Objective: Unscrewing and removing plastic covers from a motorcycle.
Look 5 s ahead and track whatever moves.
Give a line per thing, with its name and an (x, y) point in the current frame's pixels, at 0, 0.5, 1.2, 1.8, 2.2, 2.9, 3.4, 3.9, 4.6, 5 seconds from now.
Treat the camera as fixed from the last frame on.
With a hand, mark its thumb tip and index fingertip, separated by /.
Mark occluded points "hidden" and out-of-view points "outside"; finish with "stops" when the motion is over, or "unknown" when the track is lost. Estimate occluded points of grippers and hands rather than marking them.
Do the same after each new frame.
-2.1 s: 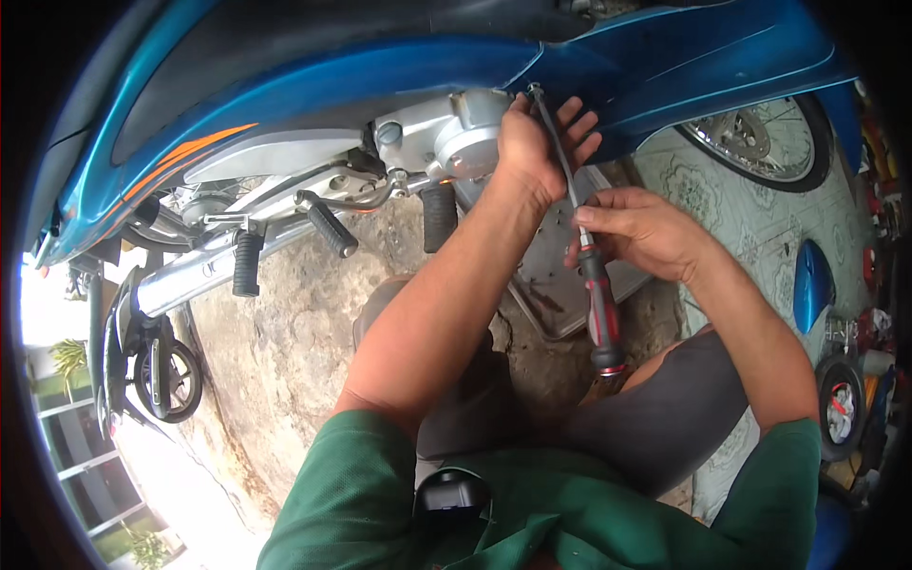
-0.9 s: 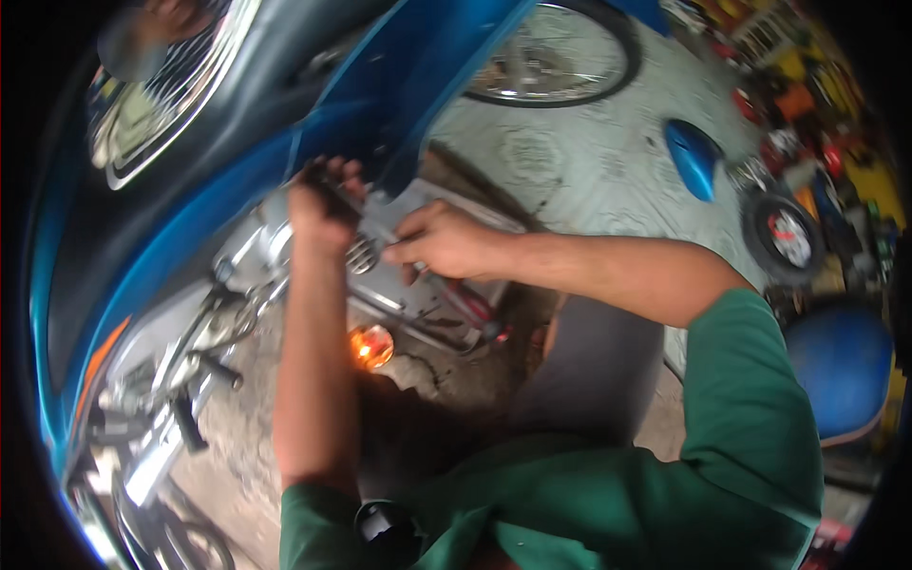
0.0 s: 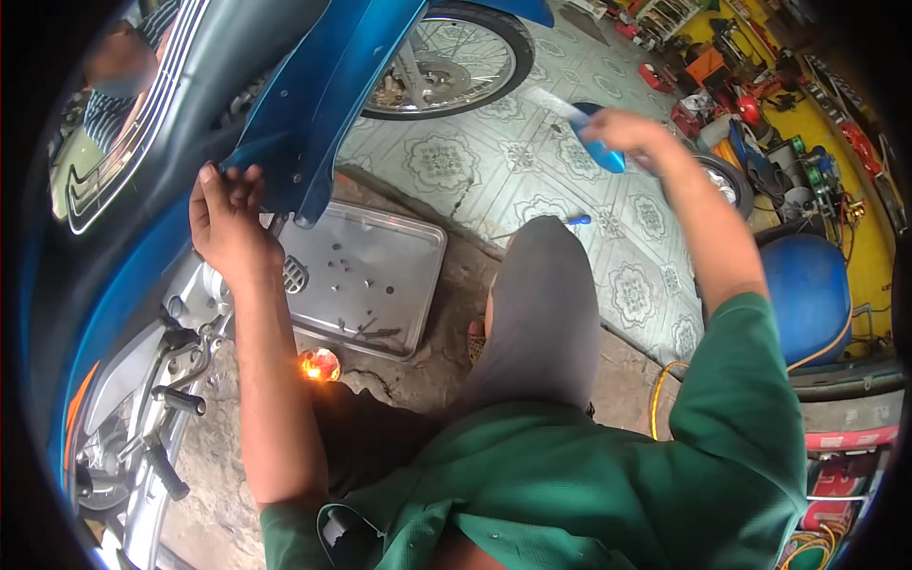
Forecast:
long screwdriver with red and black handle: (596, 127) (832, 94) hidden hidden hidden (787, 64) (584, 131) (374, 210) (383, 220) (390, 226)
left hand: (207, 176)/(215, 168) (225, 168)/(237, 163) (212, 175)/(224, 169) (190, 200)/(202, 191) unknown
right hand: (585, 133)/(591, 134) (819, 84)/(818, 86) unknown

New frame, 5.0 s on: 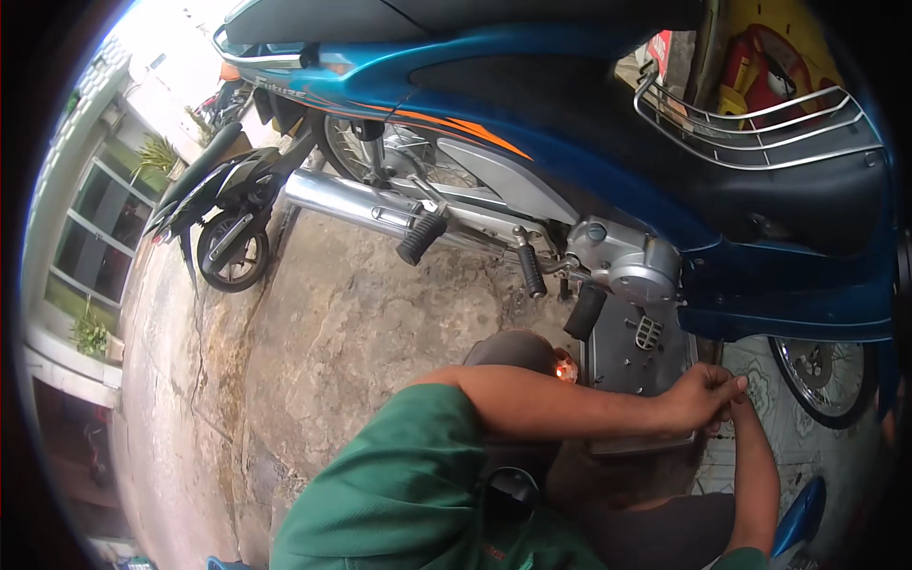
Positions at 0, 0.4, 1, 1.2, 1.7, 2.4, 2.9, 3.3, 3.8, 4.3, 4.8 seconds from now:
long screwdriver with red and black handle: (692, 385) (687, 393) (706, 407) (706, 410) (698, 395) (694, 389) (706, 408) (702, 388) (687, 387) (700, 390) (698, 388)
left hand: (735, 376)/(732, 386) (739, 269)/(706, 248) (352, 125)/(374, 134) (355, 127)/(381, 133) (463, 75)/(416, 125) (593, 125)/(550, 132) (749, 313)/(753, 313) (737, 294)/(744, 281) (731, 292)/(738, 276) (726, 228)/(722, 232) (709, 235)/(707, 229)
right hand: (689, 393)/(684, 389) (686, 391)/(686, 418) (686, 383)/(689, 408) (682, 380)/(684, 406) (675, 381)/(679, 404) (676, 373)/(680, 397) (678, 387)/(686, 408) (667, 384)/(675, 401) (656, 385)/(665, 401) (683, 368)/(690, 386) (673, 378)/(680, 384)

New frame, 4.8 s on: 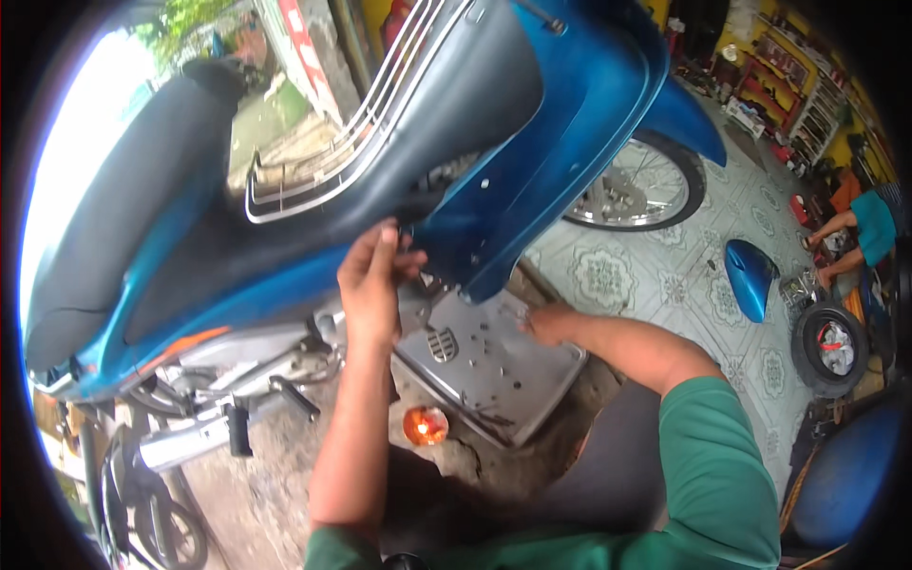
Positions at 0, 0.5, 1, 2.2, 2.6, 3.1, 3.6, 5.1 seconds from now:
long screwdriver with red and black handle: (539, 321) hidden hidden hidden hidden (570, 385) stops
left hand: (390, 231)/(395, 223) (379, 209)/(388, 204) (396, 203)/(404, 203) (286, 223)/(296, 208) (306, 237)/(322, 227) (311, 232)/(326, 223) (335, 260)/(331, 249) (478, 278)/(492, 286)
right hand: (521, 328)/(535, 324) (564, 337)/(569, 338) (570, 341)/(574, 342) (544, 321)/(546, 318) (568, 272)/(576, 271) (695, 323)/(695, 325) (637, 320)/(636, 317) (520, 272)/(515, 268)

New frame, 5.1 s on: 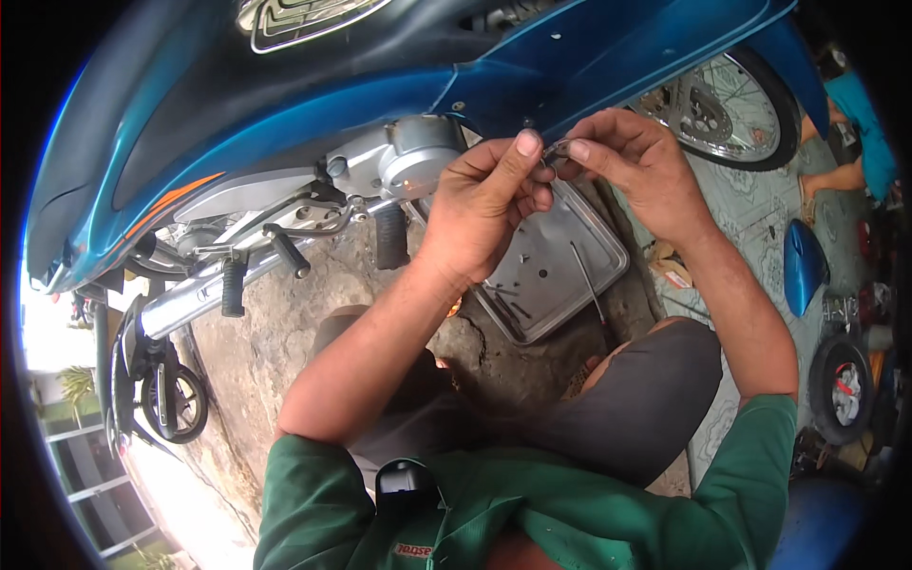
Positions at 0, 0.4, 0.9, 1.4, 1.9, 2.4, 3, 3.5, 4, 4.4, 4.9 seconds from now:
long screwdriver with red and black handle: (597, 304) (597, 304) (597, 304) (597, 304) (597, 304) (597, 304) (597, 304) (597, 304) (676, 278) (572, 218) (554, 237)
small silver screw: (546, 154) (518, 145) (494, 160) (475, 171) (499, 179) (556, 198) (579, 218) (525, 175) (464, 129) (457, 111) (468, 119)
small metal washer: (560, 148) (535, 134) (572, 140) hidden hidden hidden hidden hidden hidden hidden hidden
left hand: (525, 138)/(541, 154) (493, 136)/(515, 148) (501, 147)/(510, 157) (462, 172)/(474, 181) (490, 174)/(497, 185) (547, 199)/(549, 196) (573, 222)/(576, 214) (520, 178)/(525, 169) (478, 127)/(482, 128) (447, 117)/(464, 115) (453, 116)/(470, 113)
right hand: (579, 145)/(574, 140) (548, 138)/(546, 126) (600, 147)/(603, 141) (687, 249)/(690, 250) (678, 244)/(679, 245) (671, 215)/(662, 216) (602, 211)/(593, 204) (604, 291)/(611, 278) (686, 302)/(704, 291) (644, 282)/(651, 236) (597, 296)/(604, 257)

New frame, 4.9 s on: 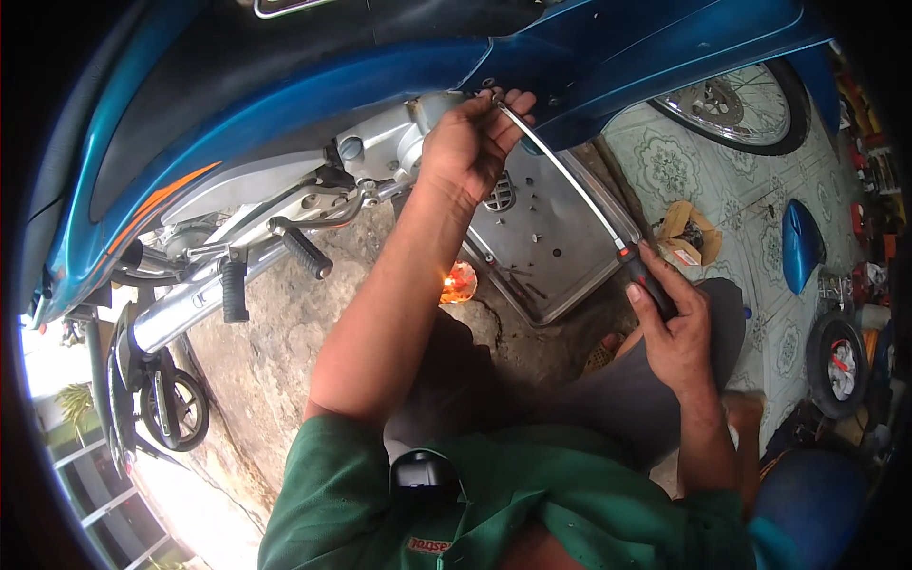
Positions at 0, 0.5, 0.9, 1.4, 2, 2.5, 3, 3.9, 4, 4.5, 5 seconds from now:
long screwdriver with red and black handle: (610, 231) (586, 235) (580, 238) (573, 219) (563, 227) (561, 223) (556, 220) stops
left hand: (479, 94)/(498, 92) (489, 95)/(507, 97) (486, 95)/(504, 98) (495, 97)/(504, 96) (528, 146)/(543, 147) (543, 150)/(546, 163) (555, 173)/(555, 190) (567, 182)/(577, 201) (568, 191)/(572, 206) (572, 199)/(573, 214) (564, 195)/(558, 210)
right hand: (637, 287)/(643, 247) (610, 297)/(609, 257) (604, 294)/(604, 264) (592, 282)/(600, 251) (603, 270)/(572, 262) (609, 317)/(586, 300) (617, 309)/(567, 306) (606, 310)/(571, 312) (605, 311)/(567, 315) (617, 313)/(562, 311) (608, 311)/(569, 301)

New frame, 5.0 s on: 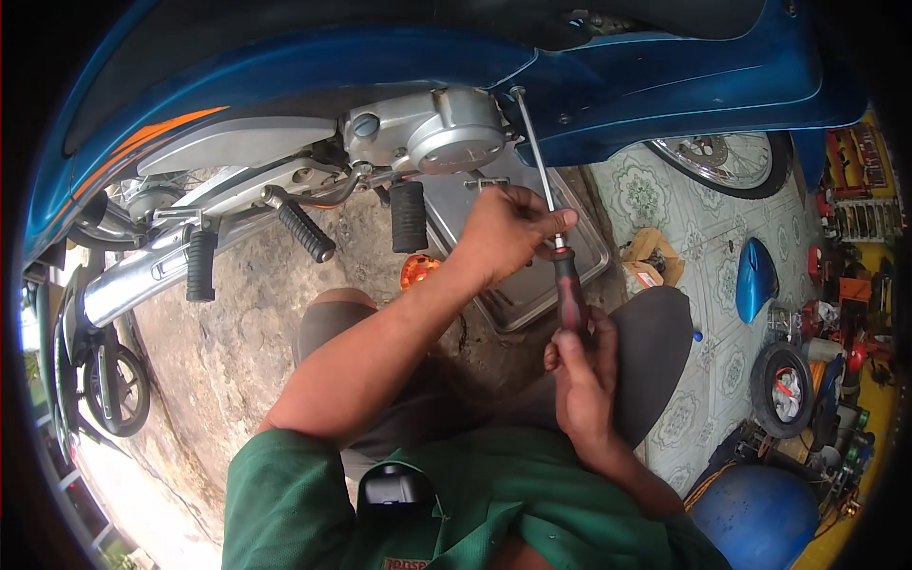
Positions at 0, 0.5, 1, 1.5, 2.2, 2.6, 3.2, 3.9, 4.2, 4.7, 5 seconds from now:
long screwdriver with red and black handle: (557, 232) (553, 226) (556, 223) (550, 222) (547, 222) (547, 222) (675, 279) (553, 247) (502, 277) stops
left hand: (570, 211)/(557, 224) (562, 203)/(551, 217) (539, 147)/(530, 126) (514, 110)/(520, 92) (504, 109)/(518, 93) (507, 108)/(518, 91) (495, 105)/(497, 98) (557, 115)/(519, 91) (561, 111)/(524, 96) (548, 108)/(528, 107) (552, 116)/(532, 115)
right hand: (596, 324)/(558, 312) (582, 323)/(563, 316) (562, 294)/(584, 255) (546, 313)/(566, 259) (531, 310)/(536, 296) (529, 316)/(530, 309) (699, 335)/(705, 308) (580, 262)/(581, 247) (601, 221)/(592, 204) (590, 227)/(583, 205) (574, 214)/(571, 191)

